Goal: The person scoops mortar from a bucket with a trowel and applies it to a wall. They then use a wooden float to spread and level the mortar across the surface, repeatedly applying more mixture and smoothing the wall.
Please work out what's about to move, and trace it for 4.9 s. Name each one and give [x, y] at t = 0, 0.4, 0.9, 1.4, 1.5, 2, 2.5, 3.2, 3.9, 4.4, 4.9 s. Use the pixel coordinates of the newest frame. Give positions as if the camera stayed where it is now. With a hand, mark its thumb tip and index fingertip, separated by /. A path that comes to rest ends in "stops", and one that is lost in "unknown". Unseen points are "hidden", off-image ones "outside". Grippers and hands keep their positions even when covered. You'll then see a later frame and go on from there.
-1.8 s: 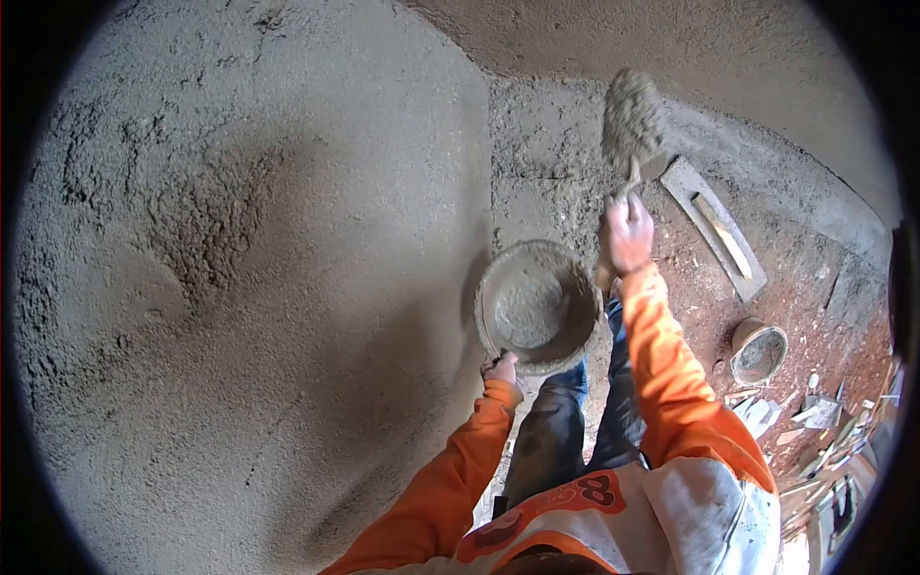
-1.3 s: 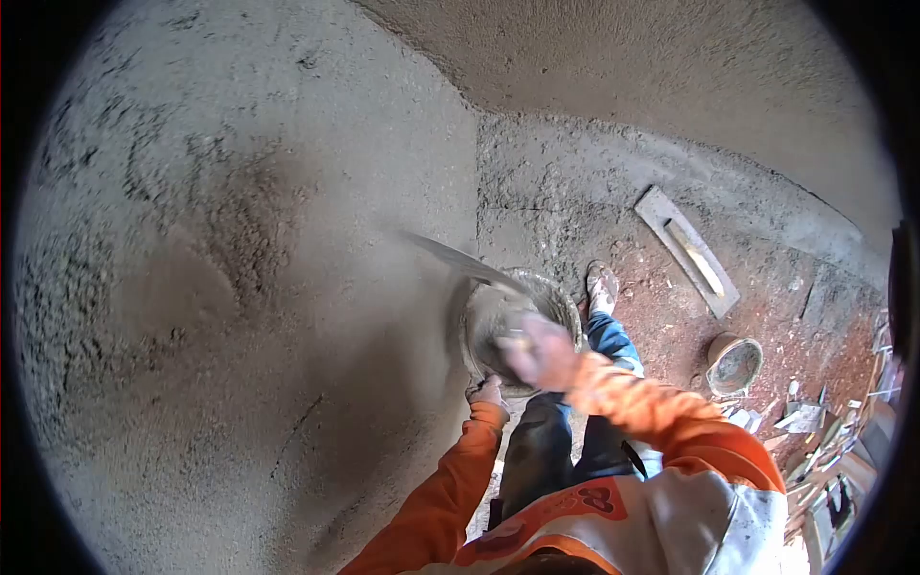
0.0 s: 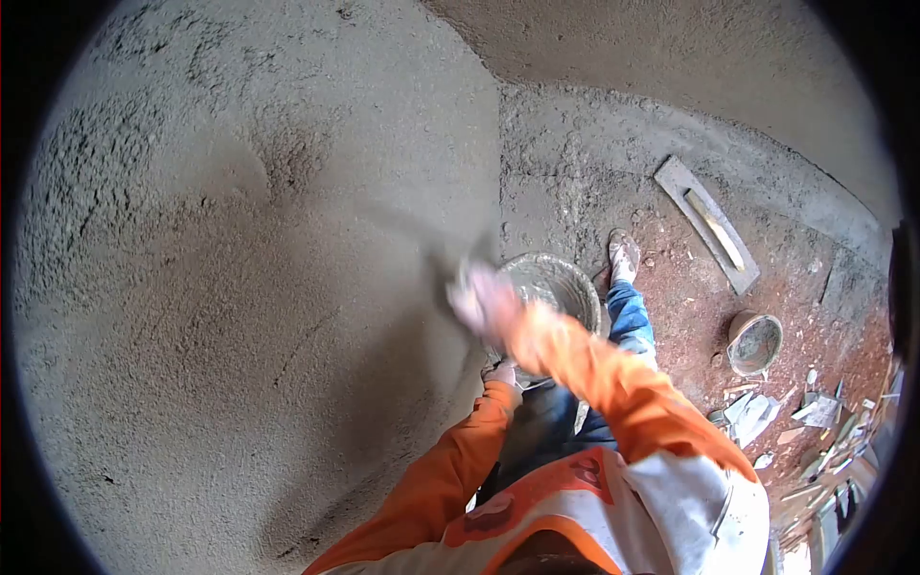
mortar-coated bucket with wire handle: [546, 299] [547, 309] [548, 320] [540, 365] [553, 340] [542, 380] [536, 356] [532, 409] [550, 433] [545, 339] [546, 356]
metal trowel with wooden handle: [424, 241] [567, 261] [605, 274] [468, 201] [456, 313] [560, 319] [560, 375] [590, 148] [561, 425] [612, 309] [564, 43]
left hand: [513, 355]/[505, 349] [527, 346]/[517, 334] [522, 364]/[515, 362] [528, 395]/[526, 394] [527, 398]/[525, 397] [515, 418]/[503, 403] [501, 400]/[485, 391] [512, 448]/[509, 444] [511, 461]/[506, 444] [519, 391]/[509, 388] [517, 403]/[517, 402]
right hand: [467, 287]/[475, 261] [588, 284]/[594, 273] [631, 311]/[634, 314] [505, 265]/[500, 265] [501, 339]/[505, 328] [592, 352]/[596, 346] [596, 410]/[602, 411] [556, 254]/[561, 246] [582, 429]/[596, 431] [639, 356]/[642, 374] [556, 159]/[556, 151]

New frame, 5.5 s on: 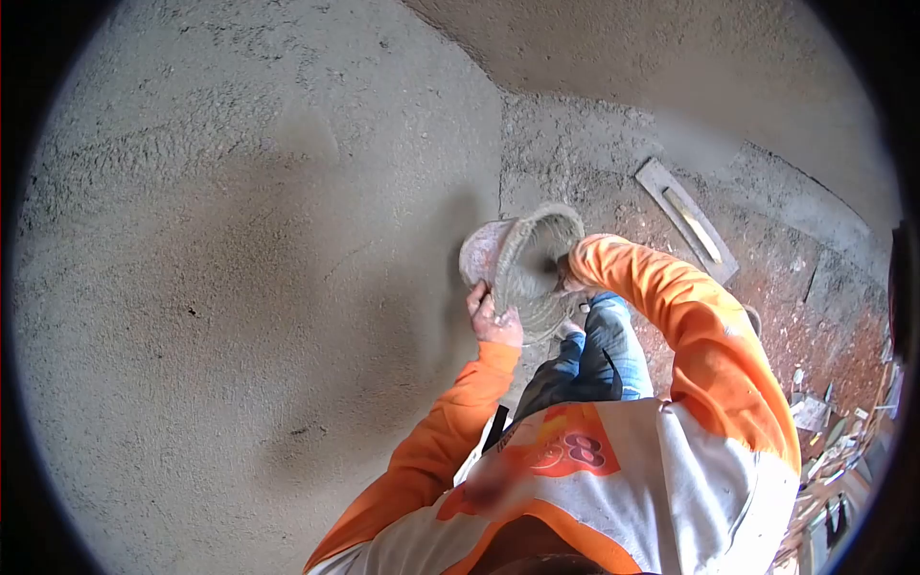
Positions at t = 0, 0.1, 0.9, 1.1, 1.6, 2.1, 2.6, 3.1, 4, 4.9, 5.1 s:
mortar-coated bucket with wire handle: [525, 270] [524, 271] [526, 305] [513, 317] [519, 293] [508, 303] [529, 312] [522, 313] [506, 337] [517, 326] [522, 317]
metal trowel with wooden handle: [542, 266] [531, 288] [670, 111] [373, 99] [525, 254] [524, 305] [520, 349] [606, 216] [508, 284] [535, 261] [536, 304]
left hand: [506, 307]/[495, 288] [503, 307]/[489, 286] [502, 341]/[499, 347] [498, 343]/[499, 350] [487, 332]/[480, 319] [471, 349]/[458, 331] [477, 352]/[464, 330] [487, 351]/[484, 352] [473, 372]/[461, 358] [475, 365]/[460, 341] [477, 357]/[462, 332]
right hand: [553, 287]/[560, 286] [548, 302]/[557, 303] [595, 107]/[594, 114] [426, 144]/[427, 146] [558, 288]/[570, 285] [550, 309]/[562, 298] [546, 360]/[561, 375] [602, 278]/[598, 291] [564, 328]/[567, 321] [574, 298]/[577, 297] [578, 318]/[580, 315]

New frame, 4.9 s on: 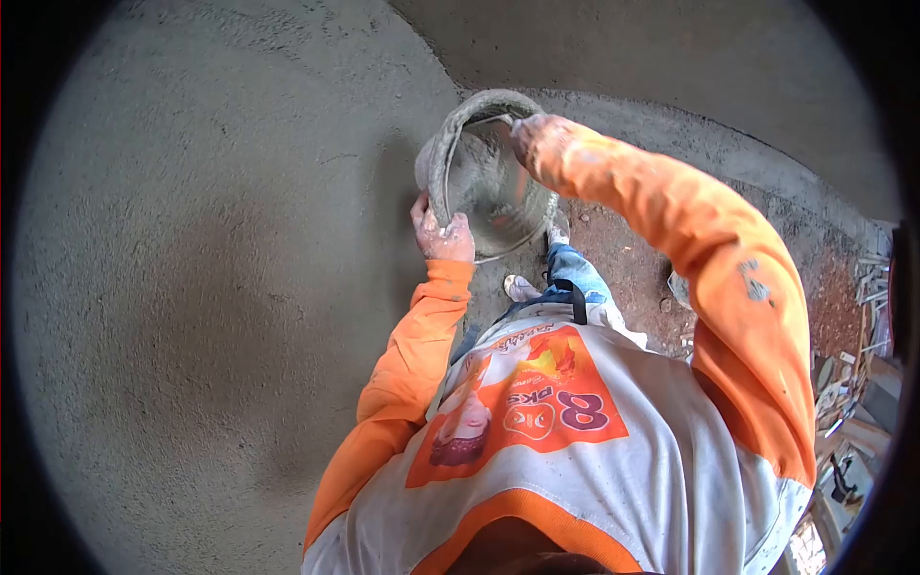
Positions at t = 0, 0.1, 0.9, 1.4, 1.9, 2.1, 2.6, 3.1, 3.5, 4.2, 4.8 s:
mortar-coated bucket with wire handle: [486, 175] [491, 159] [518, 153] [487, 203] [476, 228] [471, 195] [465, 155] [477, 140] [478, 133] [500, 150] [480, 283]
metal trowel with wooden handle: [493, 129] [498, 167] [505, 197] [503, 122] [377, 61] [446, 185] [491, 214] [488, 163] [514, 166] [489, 205] [544, 41]
left hand: [453, 219]/[439, 197] [454, 206]/[441, 181] [468, 200]/[467, 172] [449, 252]/[443, 253] [451, 285]/[448, 291] [449, 252]/[438, 255] [437, 217]/[424, 205] [457, 196]/[441, 170] [446, 186]/[433, 158] [454, 215]/[440, 198] [463, 318]/[463, 321]
right hand: [528, 155]/[531, 157] [535, 173]/[536, 173] [532, 207]/[546, 219] [526, 139]/[532, 159] [418, 86]/[420, 84] [481, 204]/[479, 193] [512, 178]/[508, 168] [517, 168]/[514, 152] [533, 165]/[534, 162] [522, 206]/[536, 234] [470, 91]/[470, 93]

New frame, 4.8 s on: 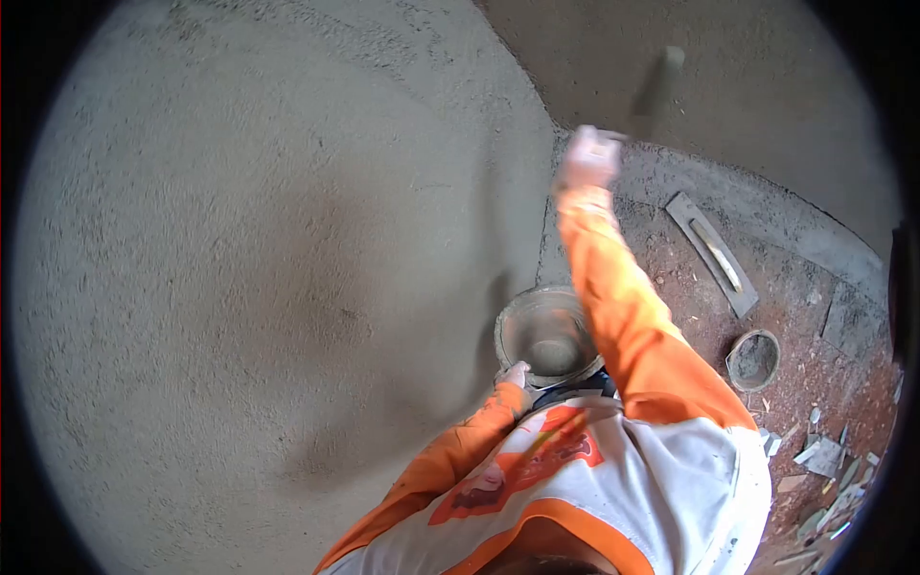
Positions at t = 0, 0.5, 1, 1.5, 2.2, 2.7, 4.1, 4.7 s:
mortar-coated bucket with wire handle: [548, 336] [559, 328] [672, 306] [714, 314] stops
metal trowel with wooden handle: [647, 101] [596, 328] [671, 315] [716, 324] stops
long wooden float: [713, 253] [713, 253] [713, 253] [706, 232] [569, 197] [369, 214] [441, 100] [409, 97]
left hand: [523, 363]/[523, 366] [535, 352]/[524, 346] [635, 320]/[632, 312] [698, 322]/[696, 320] [614, 353]/[609, 344] [552, 338]/[548, 335] [544, 338]/[541, 338] [537, 341]/[534, 341]
right hand: [571, 144]/[570, 147] [601, 357]/[608, 362] [689, 337]/[695, 340] [721, 263]/[727, 259] [596, 238]/[604, 222] [471, 246]/[470, 220] [485, 129]/[493, 119] [476, 111]/[480, 104]

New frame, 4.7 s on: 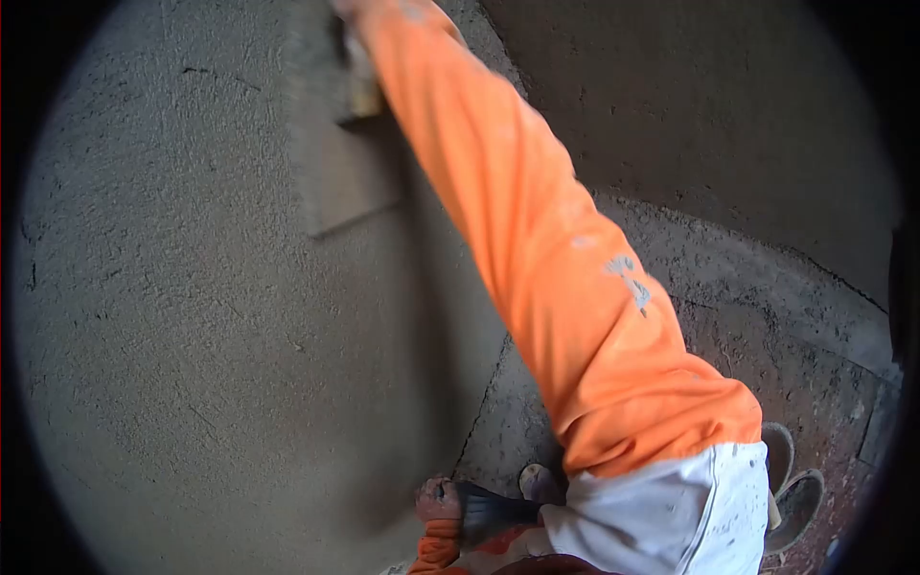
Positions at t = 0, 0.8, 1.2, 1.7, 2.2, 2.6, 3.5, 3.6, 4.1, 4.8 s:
long wooden float: [342, 65] [257, 89] [470, 175] [388, 241] [426, 240] [484, 198] [478, 267] [495, 244] [512, 272] [550, 296]
left hand: [449, 484]/[445, 481] [458, 483]/[455, 482] [456, 482]/[452, 479] [461, 483]/[460, 483] [456, 484]/[455, 483] [449, 492]/[448, 492] [451, 491]/[451, 492] [446, 494]/[447, 495] [455, 488]/[452, 490] [479, 479]/[478, 478]
right hand: outside [281, 43]/[317, 36] [484, 150]/[496, 164] [421, 250]/[439, 237] [455, 232]/[471, 227] [505, 178]/[516, 189] [497, 263]/[505, 268] [514, 233]/[520, 243] [526, 257]/[533, 268] [565, 280]/[575, 293]

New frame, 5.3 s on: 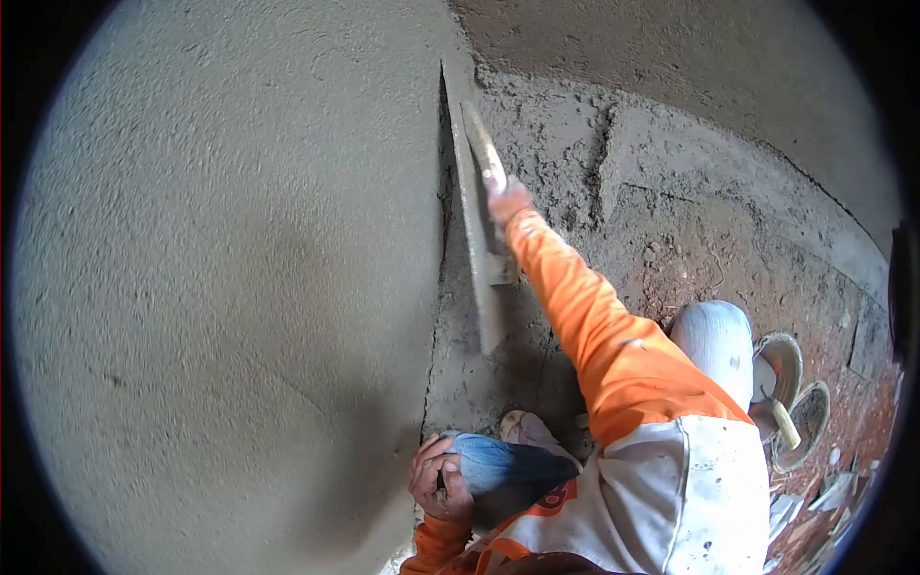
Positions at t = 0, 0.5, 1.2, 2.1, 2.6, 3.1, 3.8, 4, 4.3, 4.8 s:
long wooden float: [477, 206] [473, 177] [482, 181] [210, 44] [453, 225] [433, 150] hidden [307, 13] [232, 75] [319, 90]
left hand: [452, 462]/[457, 460] [448, 435]/[448, 441] [437, 453]/[440, 457] [432, 415]/[430, 419] [426, 447]/[425, 454] [426, 456]/[425, 459] [432, 409]/[430, 410] [424, 423]/[425, 424] [428, 412]/[425, 409] [422, 414]/[419, 413]
right hand: [494, 176]/[511, 183] [487, 150]/[497, 171] [493, 162]/[487, 185] [190, 80]/[258, 30] [467, 198]/[465, 212] [454, 111]/[459, 133] unknown

